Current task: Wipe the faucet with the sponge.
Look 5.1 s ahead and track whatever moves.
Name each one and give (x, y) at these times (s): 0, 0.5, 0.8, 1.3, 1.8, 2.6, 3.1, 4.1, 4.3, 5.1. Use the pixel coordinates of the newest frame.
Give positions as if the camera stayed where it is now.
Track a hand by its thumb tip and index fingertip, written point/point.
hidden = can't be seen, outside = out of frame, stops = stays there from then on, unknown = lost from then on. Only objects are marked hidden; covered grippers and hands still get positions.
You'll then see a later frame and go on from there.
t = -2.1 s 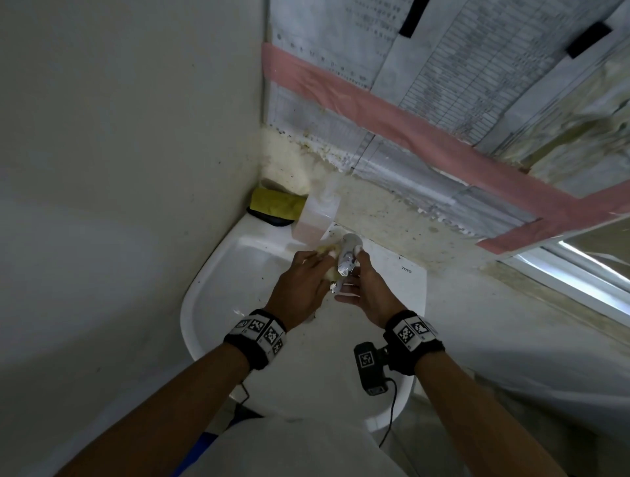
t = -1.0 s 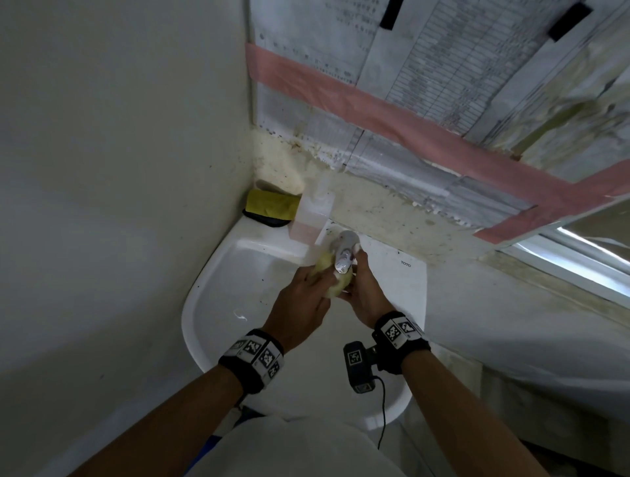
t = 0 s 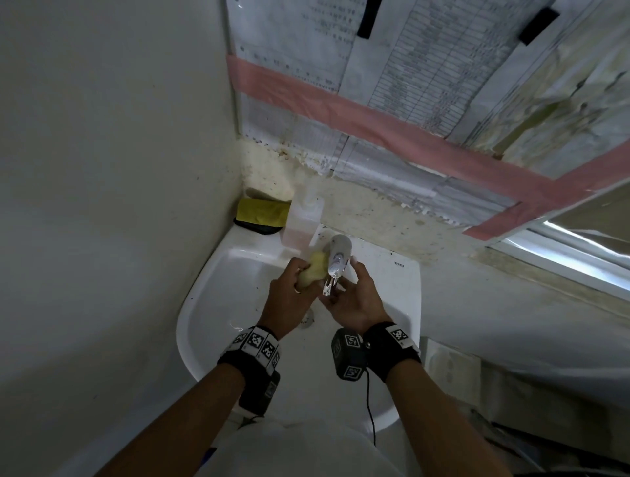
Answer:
pale yellow sponge: (314, 269) (309, 272) (310, 272) (316, 286) (334, 300) (336, 308) (342, 307) (371, 307) (362, 307) (360, 297)
left hand: (323, 283)/(312, 272) (308, 277)/(306, 277) (314, 274)/(311, 273) (316, 287)/(321, 288) (323, 296)/(321, 304) (326, 291)/(322, 285) (327, 290)/(324, 287) (327, 290)/(328, 271) (327, 291)/(327, 272) (276, 317)/(284, 312)
right hand: (345, 257)/(324, 270) (336, 272)/(324, 276) (341, 273)/(327, 278) (338, 282)/(333, 282) (336, 288)/(329, 286) (341, 296)/(331, 296) (343, 297)/(334, 295) (359, 308)/(362, 310) (351, 314)/(353, 311) (359, 304)/(360, 298)

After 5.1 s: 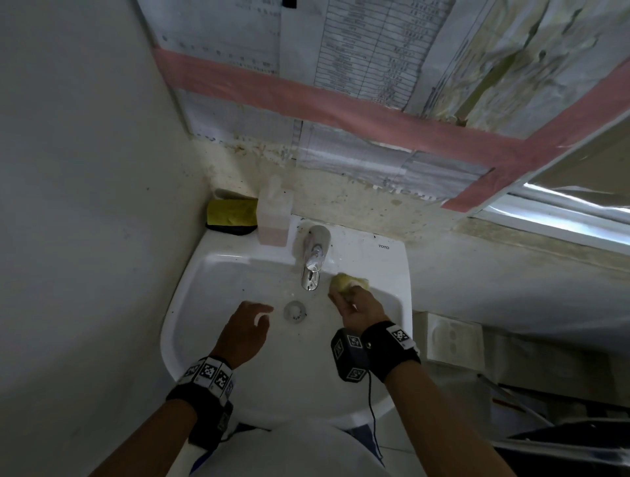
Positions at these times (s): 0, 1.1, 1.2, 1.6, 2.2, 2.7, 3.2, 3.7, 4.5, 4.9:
pale yellow sponge: (348, 285) (330, 283) (330, 286) (319, 287) (305, 286) (299, 285) (284, 280) (267, 275) (289, 283) (367, 296)
left hand: (264, 318)/(272, 311) (249, 344)/(254, 341) (250, 344)/(253, 339) (253, 346)/(248, 331) (254, 347)/(252, 337) (255, 348)/(251, 339) (252, 346)/(250, 342) (250, 353)/(246, 352) (250, 348)/(246, 350) (250, 346)/(248, 350)
right hand: (348, 292)/(349, 286) (312, 293)/(321, 295) (302, 299)/(312, 299) (302, 299)/(311, 297) (300, 290)/(303, 284) (297, 289)/(296, 285) (270, 288)/(278, 289) (253, 286)/(262, 289) (273, 292)/(282, 291) (356, 296)/(362, 297)

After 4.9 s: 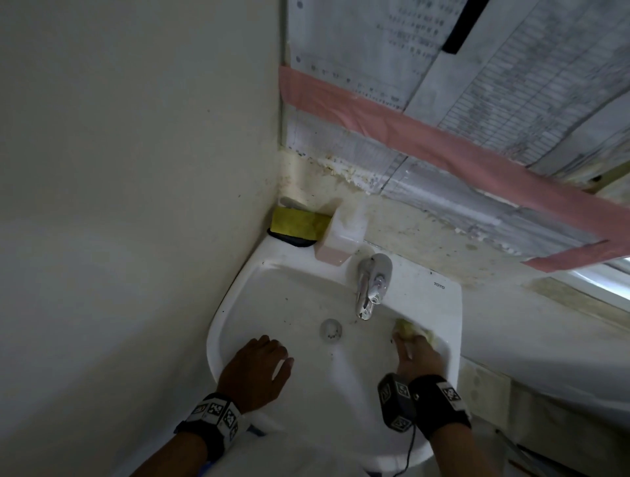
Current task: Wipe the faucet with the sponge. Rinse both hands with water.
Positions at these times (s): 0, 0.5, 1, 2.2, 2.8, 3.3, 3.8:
pale yellow sponge: (411, 331) (430, 319) (427, 284) (432, 290) stops
yellow cloth with black trim: (299, 225) (299, 225) (299, 225) (298, 222) (272, 230) (329, 348) (489, 434)
left hand: (291, 361)/(285, 363) (290, 361)/(284, 364) (291, 359)/(285, 363) (287, 356)/(280, 362) (283, 345)/(284, 346) (284, 348)/(305, 337) (435, 401)/(416, 372)
right hand: (400, 330)/(404, 331) (436, 317)/(439, 322) (423, 291)/(437, 285) (266, 255)/(275, 241) (270, 256)/(277, 244) (417, 314)/(371, 328) (536, 387)/(504, 381)

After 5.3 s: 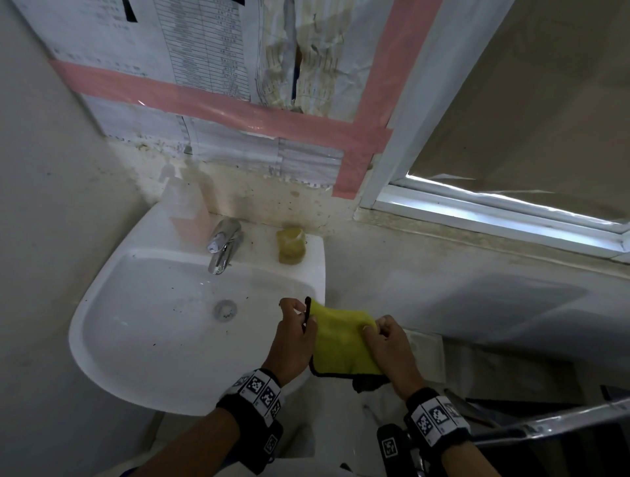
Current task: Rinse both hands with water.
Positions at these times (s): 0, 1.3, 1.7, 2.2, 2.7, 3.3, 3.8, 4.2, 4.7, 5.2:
yellow cloth with black trim: (343, 342) (310, 336) (311, 335) (279, 316) stops
left hand: (313, 316)/(304, 312) (299, 331)/(300, 327) (306, 334)/(307, 332) (255, 294)/(261, 296) (216, 290)/(228, 289) (209, 278)/(224, 279) (208, 282)/(223, 280) (216, 277)/(216, 277) (223, 278)/(230, 274) (229, 281)/(238, 271)
right hand: (365, 328)/(376, 336) (330, 332)/(331, 339) (335, 328)/(334, 334) (286, 258)/(283, 258) (203, 258)/(206, 234) (208, 250)/(207, 233) (213, 250)/(205, 239) (213, 248)/(206, 239) (217, 245)/(206, 233) (217, 246)/(207, 233)

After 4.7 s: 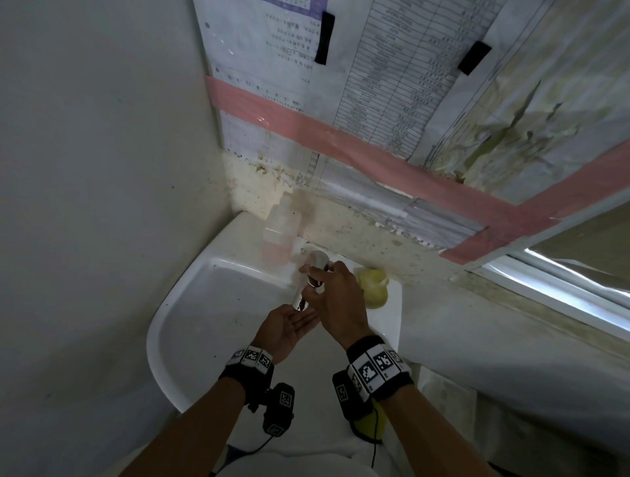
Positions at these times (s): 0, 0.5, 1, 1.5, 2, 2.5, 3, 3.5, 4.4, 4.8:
left hand: (298, 309)/(306, 306) (303, 313)/(311, 303) (304, 316)/(304, 308) (280, 298)/(284, 309) (257, 305)/(263, 313) (267, 306)/(275, 314) (275, 306)/(283, 313) (287, 299)/(301, 299) (301, 304)/(304, 303) (303, 295)/(307, 301)
right hand: (311, 286)/(301, 269) (311, 286)/(301, 268) (338, 288)/(333, 272) (303, 316)/(296, 313) (293, 310)/(296, 311) (287, 289)/(291, 305) (292, 297)/(290, 306) (329, 309)/(314, 326) (345, 318)/(322, 327) (346, 321)/(323, 328)

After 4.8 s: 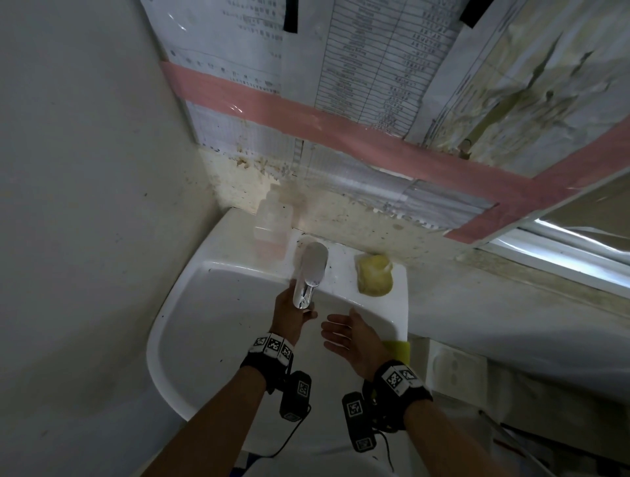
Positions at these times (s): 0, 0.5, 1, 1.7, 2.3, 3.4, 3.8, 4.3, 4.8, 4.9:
left hand: (304, 289)/(309, 296) (311, 307)/(306, 308) (316, 314)/(313, 305) (301, 304)/(302, 313) (249, 310)/(240, 337) (172, 349)/(191, 367) (177, 349)/(193, 371) (180, 351)/(194, 374) stops
right hand: (351, 311)/(328, 321) (349, 313)/(325, 321) (347, 315)/(324, 323) (352, 317)/(328, 324) (305, 292)/(289, 296) (294, 291)/(278, 286) (272, 302)/(255, 301) (228, 270)/(225, 282) (260, 286)/(242, 290) (267, 295)/(247, 298)

